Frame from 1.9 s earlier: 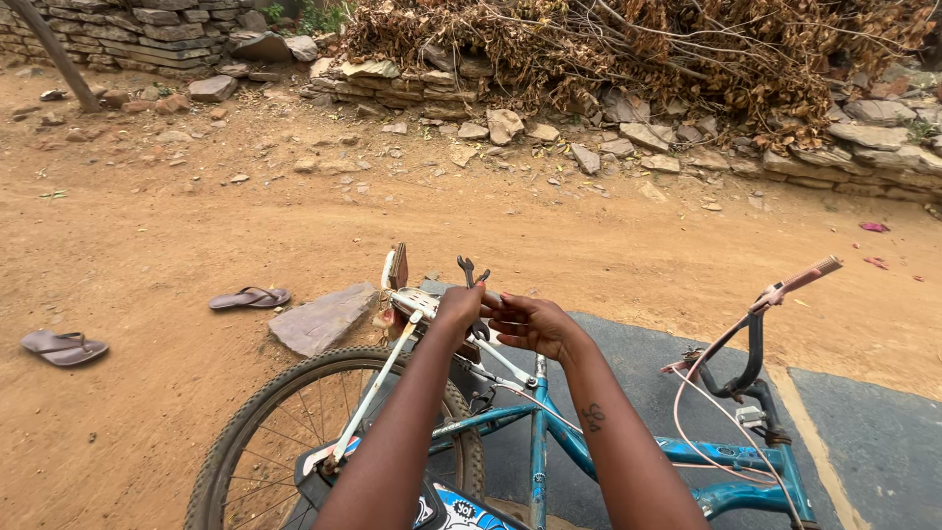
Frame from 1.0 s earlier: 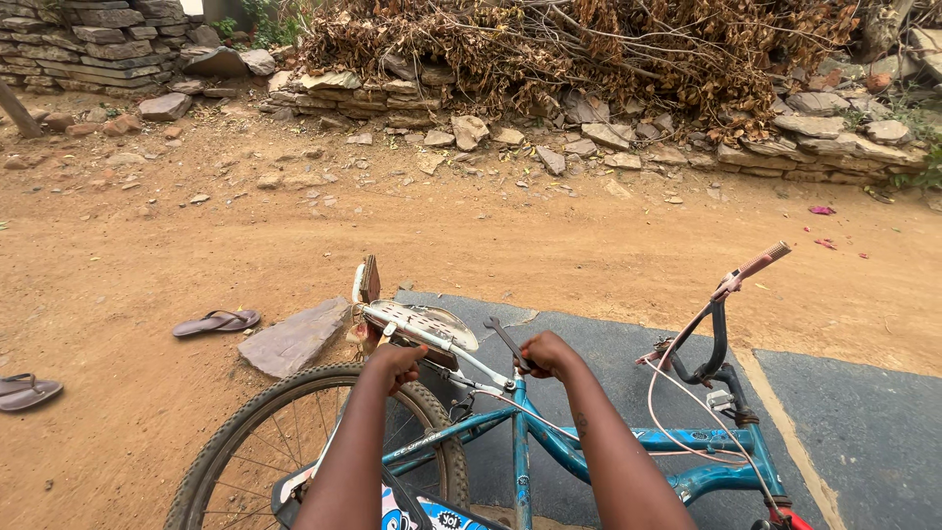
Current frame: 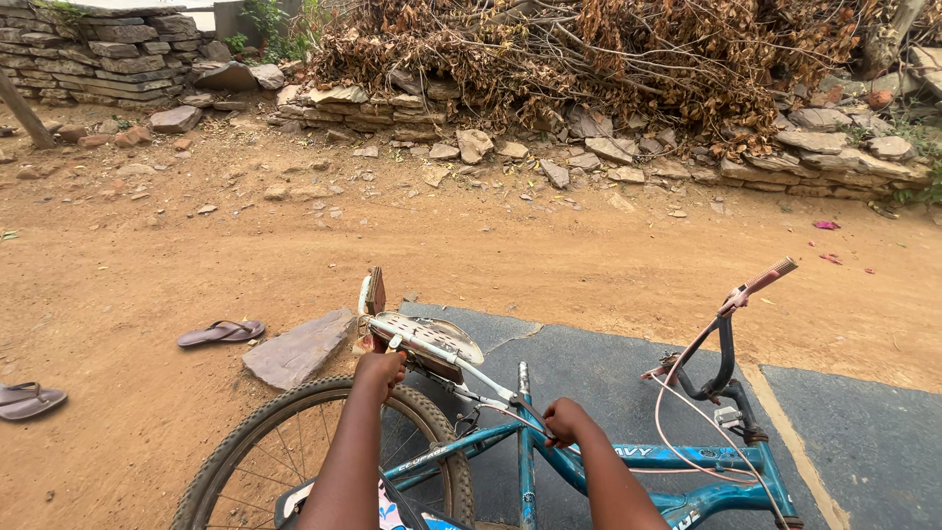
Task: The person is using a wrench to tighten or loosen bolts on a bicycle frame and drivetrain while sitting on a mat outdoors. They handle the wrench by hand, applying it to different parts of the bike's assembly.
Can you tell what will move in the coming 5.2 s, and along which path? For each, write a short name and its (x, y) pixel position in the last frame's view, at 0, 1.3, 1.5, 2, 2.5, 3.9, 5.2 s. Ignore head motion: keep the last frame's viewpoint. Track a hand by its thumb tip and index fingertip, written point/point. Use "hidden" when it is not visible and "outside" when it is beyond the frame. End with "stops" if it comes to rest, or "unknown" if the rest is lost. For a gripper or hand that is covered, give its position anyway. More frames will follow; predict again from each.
steel open-ended wrench: (536, 415) (536, 403) (542, 401) (535, 413) (537, 403) (532, 398) (450, 283)
left hand: (405, 356)/(402, 370) (387, 355)/(385, 370) (391, 353)/(389, 369) (395, 354)/(394, 369) (393, 355)/(391, 369) (404, 357)/(394, 369) (457, 273)/(483, 290)
right hand: (550, 423)/(542, 424) (549, 412)/(546, 414) (554, 407)/(552, 407) (547, 409)/(542, 418) (549, 408)/(544, 413) (550, 398)/(543, 407) (472, 300)/(465, 315)

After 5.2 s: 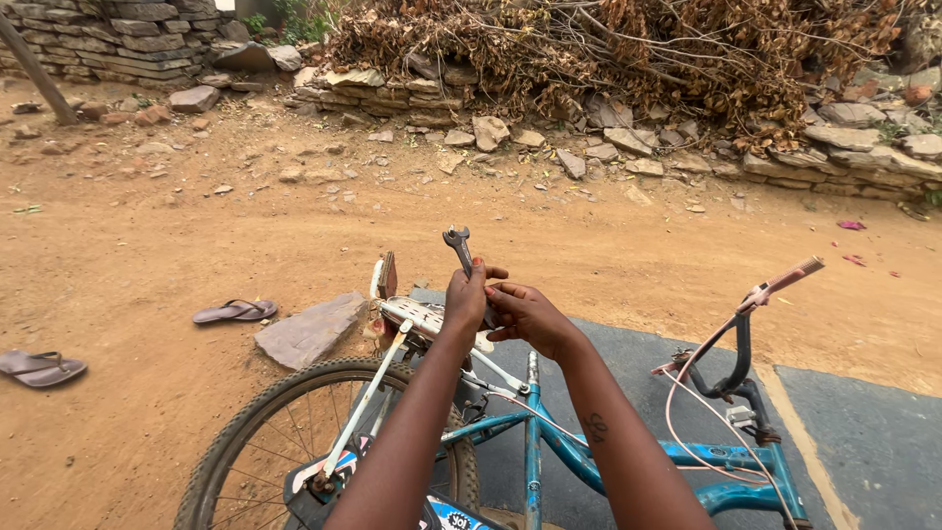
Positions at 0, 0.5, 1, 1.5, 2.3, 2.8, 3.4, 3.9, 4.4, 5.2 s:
steel open-ended wrench: (468, 268) (482, 265) (481, 298) (555, 363) (552, 395) (548, 392) (495, 286) (497, 274) (517, 295) (564, 388)
dark open-ended wrench: (464, 264) (477, 263) hidden hidden hidden hidden (471, 282) (488, 270) (530, 289) (390, 295)
left hand: (476, 257)/(502, 276) (488, 261)/(508, 280) (492, 271)/(489, 313) (435, 327)/(433, 349) (422, 334)/(424, 355) (415, 334)/(417, 353) (491, 270)/(489, 295) (499, 271)/(509, 283) (540, 294)/(549, 305) (401, 295)/(413, 306)
right hand: (490, 286)/(483, 302) (499, 286)/(487, 305) (508, 295)/(503, 313) (577, 367)/(568, 364) (568, 401)/(560, 396) (549, 393)/(549, 404) (510, 286)/(496, 295) (507, 291)/(489, 300) (528, 292)/(516, 301) (589, 395)/(580, 390)

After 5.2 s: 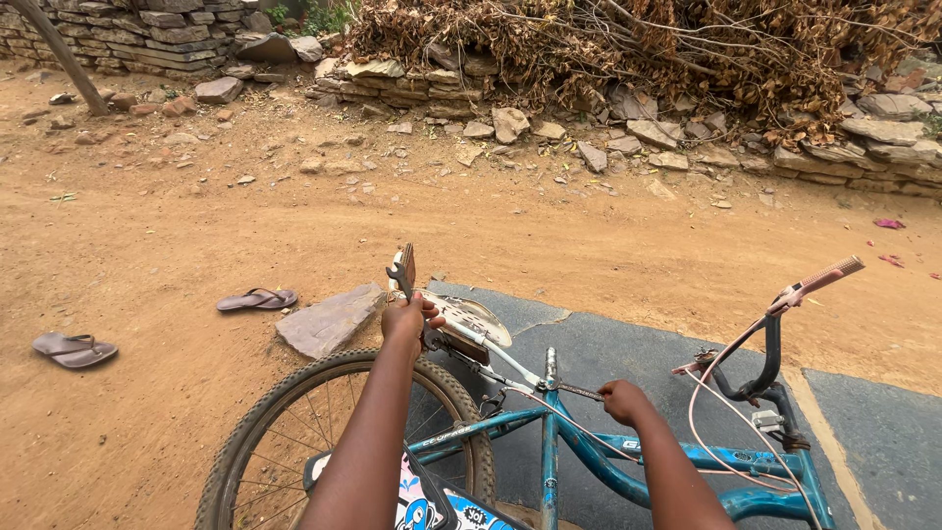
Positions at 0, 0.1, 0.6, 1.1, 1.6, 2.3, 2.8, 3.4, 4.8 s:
steel open-ended wrench: (578, 390) (578, 391) (573, 394) (561, 403) (546, 365) (562, 388) (556, 345) (579, 351) (534, 350)
dark open-ended wrench: (406, 293) (409, 296) (405, 305) (407, 308) (407, 312) (412, 313) (411, 312) (420, 315) (403, 318)
left hand: (417, 293)/(429, 305) (420, 298)/(431, 309) (414, 307)/(423, 318) (417, 312)/(424, 321) (416, 313)/(424, 325) (421, 313)/(425, 324) (421, 319)/(425, 328) (425, 326)/(432, 339) (407, 330)/(412, 341)
right hand: (605, 398)/(596, 393) (602, 398)/(592, 393) (593, 399)/(593, 394) (573, 415)/(579, 429) (556, 367)/(554, 380) (577, 393)/(581, 393) (569, 353)/(570, 361) (578, 384)/(579, 380) (540, 380)/(551, 365)

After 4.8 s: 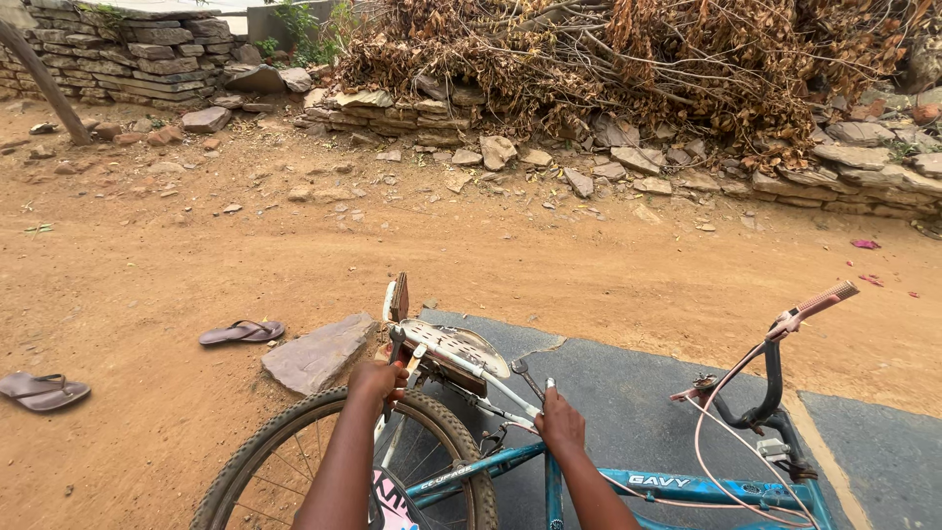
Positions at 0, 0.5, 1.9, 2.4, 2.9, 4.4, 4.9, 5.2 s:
steel open-ended wrench: (531, 383) (533, 383) (532, 384) (557, 380) (550, 377) (546, 376) hidden hidden
dark open-ended wrench: (395, 353) (401, 354) (403, 361) (403, 364) (405, 362) (408, 364) (502, 346) (568, 340)
left hand: (400, 365)/(405, 377) (407, 362)/(411, 375) (405, 371)/(410, 382) (403, 371)/(409, 384) (405, 372)/(411, 384) (405, 375)/(409, 370) (520, 295)/(519, 325) (578, 301)/(604, 323)
right hand: (539, 415)/(550, 399) (539, 416)/(548, 401) (541, 416)/(550, 400) (536, 412)/(557, 407) (536, 411)/(555, 404) (542, 403)/(550, 402) (515, 324)/(506, 342) (590, 351)/(568, 364)

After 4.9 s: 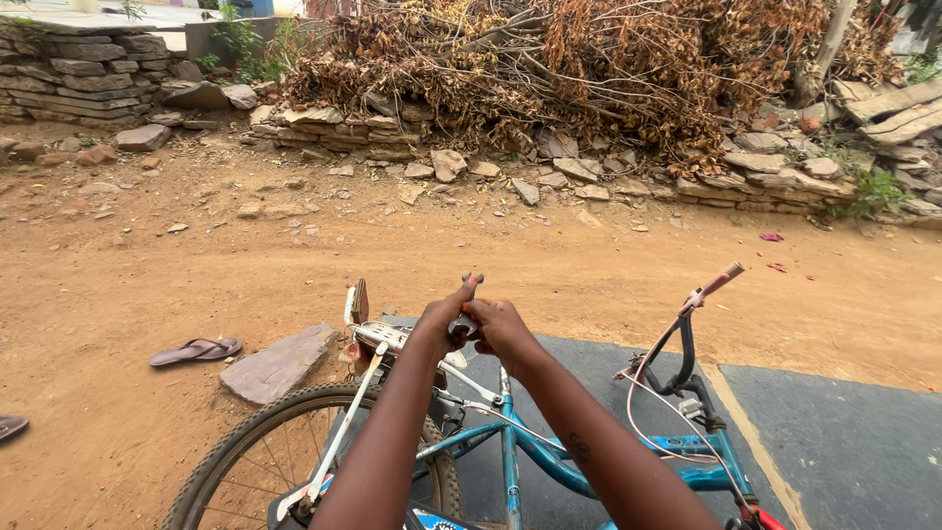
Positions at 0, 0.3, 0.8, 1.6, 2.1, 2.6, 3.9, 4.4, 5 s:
steel open-ended wrench: hidden hidden hidden (572, 413) (537, 392) (529, 403) (502, 413) (522, 399) (524, 401)
dark open-ended wrench: (461, 322) (510, 309) (492, 335) (388, 363) (408, 362) (402, 360) (377, 365) (371, 364) (367, 363)
left hand: (471, 279)/(473, 305) (515, 276)/(537, 292) (490, 305)/(510, 325) (394, 351)/(414, 360) (419, 362)/(434, 381) (411, 362)/(428, 380) (383, 363)/(401, 382) (379, 362)/(399, 381) (375, 364)/(394, 382)
right hand: (467, 300)/(462, 315) (521, 308)/(507, 321) (499, 342)/(495, 355) (589, 411)/(594, 421) (550, 389)/(553, 392) (544, 401)/(546, 403) (501, 410)/(490, 419) (531, 402)/(527, 416) (534, 404)/(533, 406)

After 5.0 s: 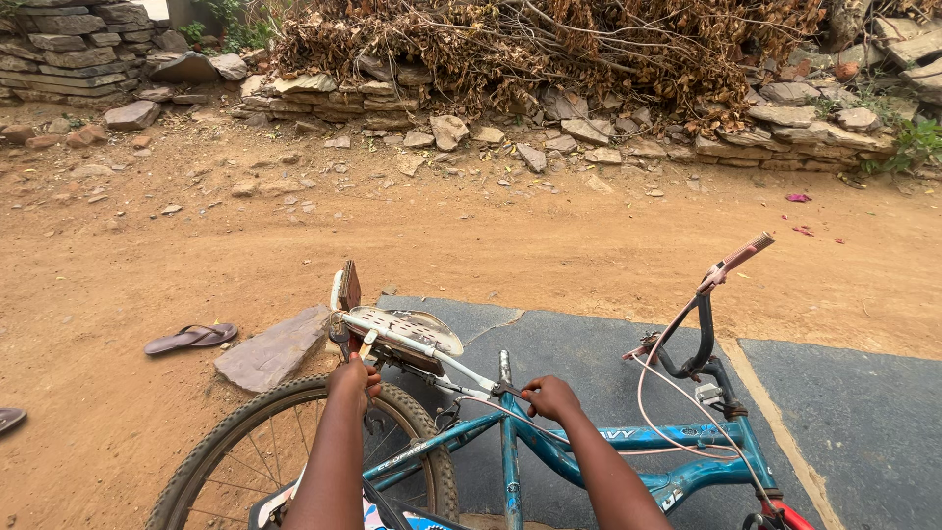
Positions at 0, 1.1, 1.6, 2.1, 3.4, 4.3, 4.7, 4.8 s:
steel open-ended wrench: (514, 390) (450, 363) (499, 359) (470, 371) (535, 369) (520, 399) stops
dark open-ended wrench: (346, 350) (363, 356) (384, 356) (453, 351) (394, 340) (386, 344) (370, 343) (369, 344)
left hand: (354, 352)/(375, 370) (370, 354)/(390, 371) (410, 349)/(367, 352) (457, 337)/(468, 348) (400, 339)/(413, 351) (392, 344)/(403, 352) (375, 341)/(389, 354) (373, 343)/(388, 355)
right hand: (524, 394)/(523, 395) (452, 353)/(440, 367) (502, 357)/(491, 366) (478, 355)/(472, 362) (547, 374)/(545, 378) (531, 402)/(534, 413) (534, 403)/(540, 423) (536, 402)/(542, 421)

